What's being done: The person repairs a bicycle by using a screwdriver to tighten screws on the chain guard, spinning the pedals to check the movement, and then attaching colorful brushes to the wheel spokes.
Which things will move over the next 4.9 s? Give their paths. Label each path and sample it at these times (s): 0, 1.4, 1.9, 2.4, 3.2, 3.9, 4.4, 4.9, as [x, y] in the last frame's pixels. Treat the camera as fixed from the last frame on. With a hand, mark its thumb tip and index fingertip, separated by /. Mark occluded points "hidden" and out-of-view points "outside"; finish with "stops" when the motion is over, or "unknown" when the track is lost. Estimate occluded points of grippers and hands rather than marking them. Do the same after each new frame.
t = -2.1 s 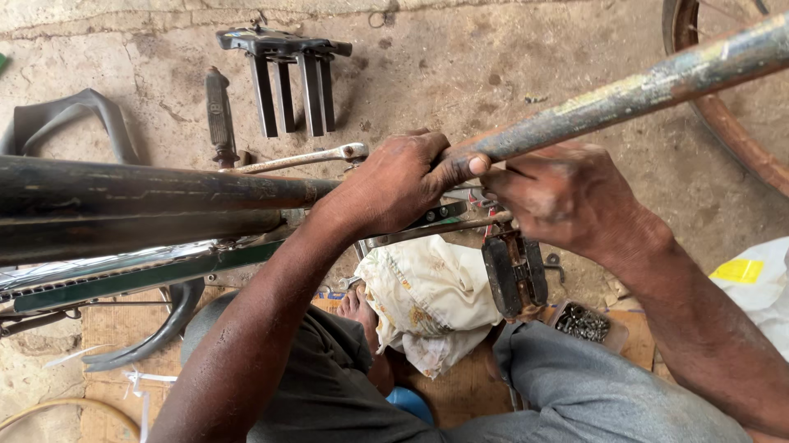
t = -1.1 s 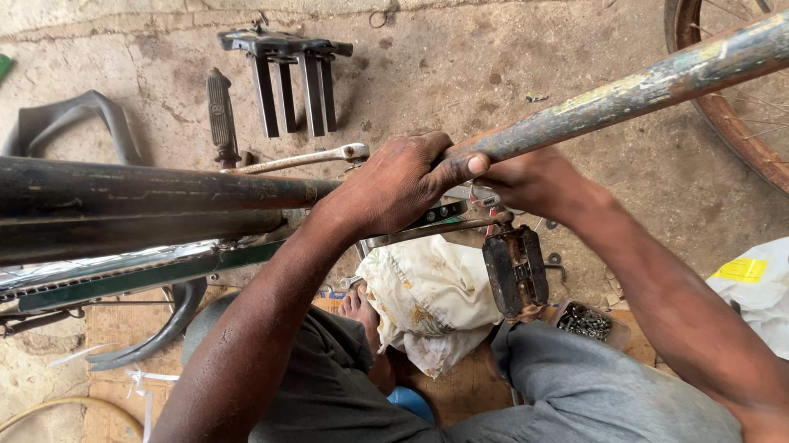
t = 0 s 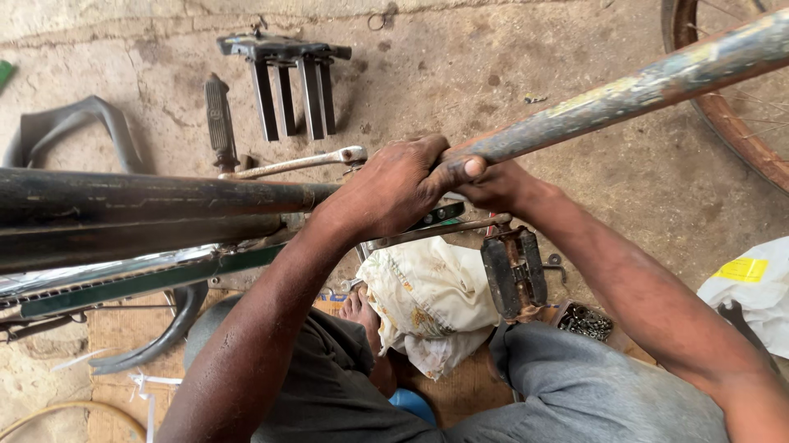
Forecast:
left hand: [477, 167]/[431, 187] [486, 175]/[444, 179] [483, 166]/[434, 181] [483, 173]/[439, 184] [486, 168]/[440, 183] [487, 169]/[441, 180] [494, 180]/[449, 186] [492, 174]/[451, 174]
right hand: [440, 181]/[442, 176] [444, 182]/[448, 184] [494, 192]/[496, 179] [489, 172]/[485, 161] [505, 193]/[508, 183] [497, 191]/[516, 212] [491, 177]/[474, 154] [447, 178]/[458, 188]

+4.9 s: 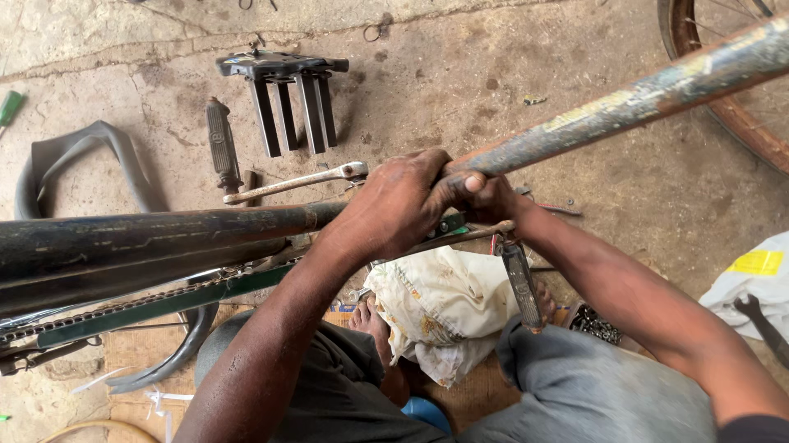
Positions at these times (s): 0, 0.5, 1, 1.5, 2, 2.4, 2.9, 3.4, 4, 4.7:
small thin metal wrench: [472, 195] [476, 192] [469, 197] hidden hidden hidden hidden hidden hidden [495, 208]
left hand: [479, 180]/[442, 182] [475, 175]/[434, 185] [477, 179]/[433, 192] [475, 180]/[435, 187] [486, 190]/[446, 194] [476, 202]/[440, 183] [412, 233]/[407, 238] [418, 220]/[421, 227] [456, 171]/[448, 146] [491, 192]/[467, 174]
right hand: [441, 186]/[453, 194] [493, 191]/[490, 178] [475, 181]/[493, 184] [439, 207]/[434, 206] [534, 219]/[532, 211] [548, 294]/[550, 294] [423, 238]/[425, 239] [433, 244]/[432, 240] [587, 280]/[587, 270] [540, 208]/[538, 213]

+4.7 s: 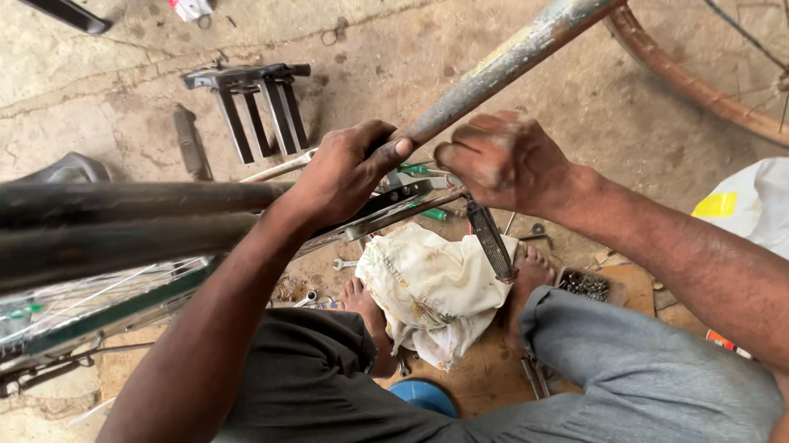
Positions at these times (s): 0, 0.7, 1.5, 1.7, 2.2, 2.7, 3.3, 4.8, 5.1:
small thin metal wrench: [423, 162] [423, 154] [412, 155] [411, 159] [398, 160] [422, 151] [428, 159] [410, 167] [426, 151]
right hand: [461, 157]/[459, 159] [437, 151]/[443, 146] [451, 123]/[448, 142] [452, 140]/[453, 151] [419, 152]/[434, 158] [424, 147]/[435, 138] [448, 149]/[437, 148] [425, 162]/[421, 160] [446, 147]/[448, 143]

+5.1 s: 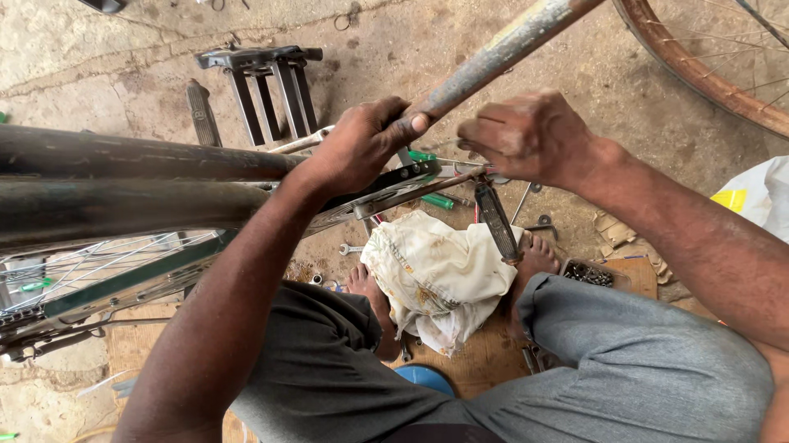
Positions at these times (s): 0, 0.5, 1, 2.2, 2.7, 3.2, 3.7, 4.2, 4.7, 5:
small thin metal wrench: [449, 141] [425, 140] [439, 150] [439, 138] [434, 144] [425, 143] [435, 141] [423, 146] [440, 142] [436, 144]
right hand: [470, 139]/[472, 135] [451, 126]/[466, 134] [458, 141]/[459, 143] [446, 140]/[456, 134] [457, 137]/[454, 134] [465, 119]/[461, 131] [446, 135]/[439, 135] [465, 126]/[465, 138] [458, 135]/[474, 141] [451, 151]/[452, 149]

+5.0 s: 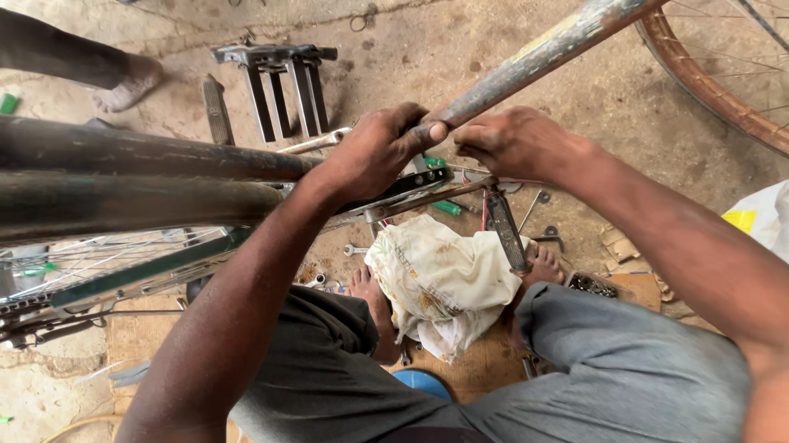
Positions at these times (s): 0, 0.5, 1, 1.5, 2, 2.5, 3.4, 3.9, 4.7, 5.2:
small thin metal wrench: [449, 145] [442, 149] [453, 141] [449, 153] [441, 155] [448, 147] [448, 153] [479, 131] [459, 146] [446, 153]
right hand: [463, 152]/[464, 150] [482, 137]/[483, 142] [479, 132]/[495, 136] [475, 155]/[469, 144] [483, 150]/[483, 150] [485, 132]/[494, 142] [484, 148]/[487, 154] [501, 134]/[512, 136] [504, 131]/[497, 135] [479, 145]/[484, 151]

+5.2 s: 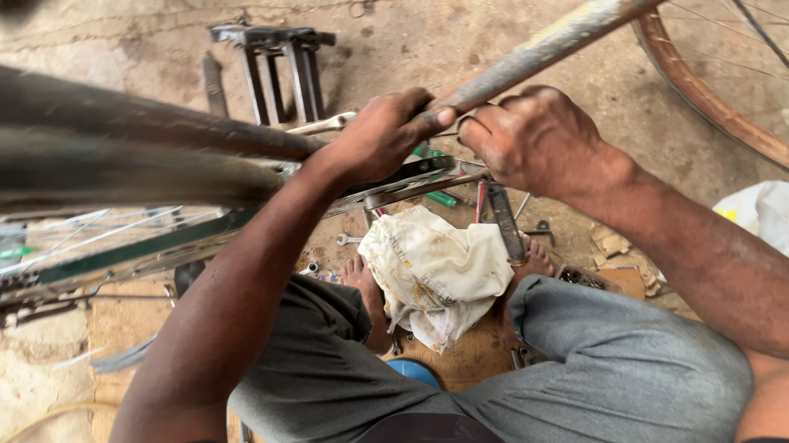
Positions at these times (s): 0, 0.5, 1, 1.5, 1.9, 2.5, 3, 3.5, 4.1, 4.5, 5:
small thin metal wrench: [448, 134] [453, 139] [456, 147] [459, 148] [468, 136] [461, 136] [456, 136] [466, 129] [458, 130] [453, 128] hidden
left hand: [452, 115]/[431, 125] [457, 127]/[435, 133] [460, 125]/[437, 134] [464, 123]/[444, 131] [472, 120]/[451, 126] [467, 114]/[444, 123] [462, 111]/[440, 117] [464, 111]/[439, 123] [463, 107]/[438, 119] [460, 109]/[438, 117] [465, 115]/[439, 124]
right hand: [482, 125]/[486, 133] [460, 135]/[466, 134] [490, 133]/[488, 136] [508, 131]/[501, 142] [503, 117]/[508, 133] [484, 139]/[481, 137] [500, 119]/[500, 131] [478, 124]/[476, 125] [498, 112]/[504, 123] [488, 117]/[495, 127] [463, 128]/[451, 116]

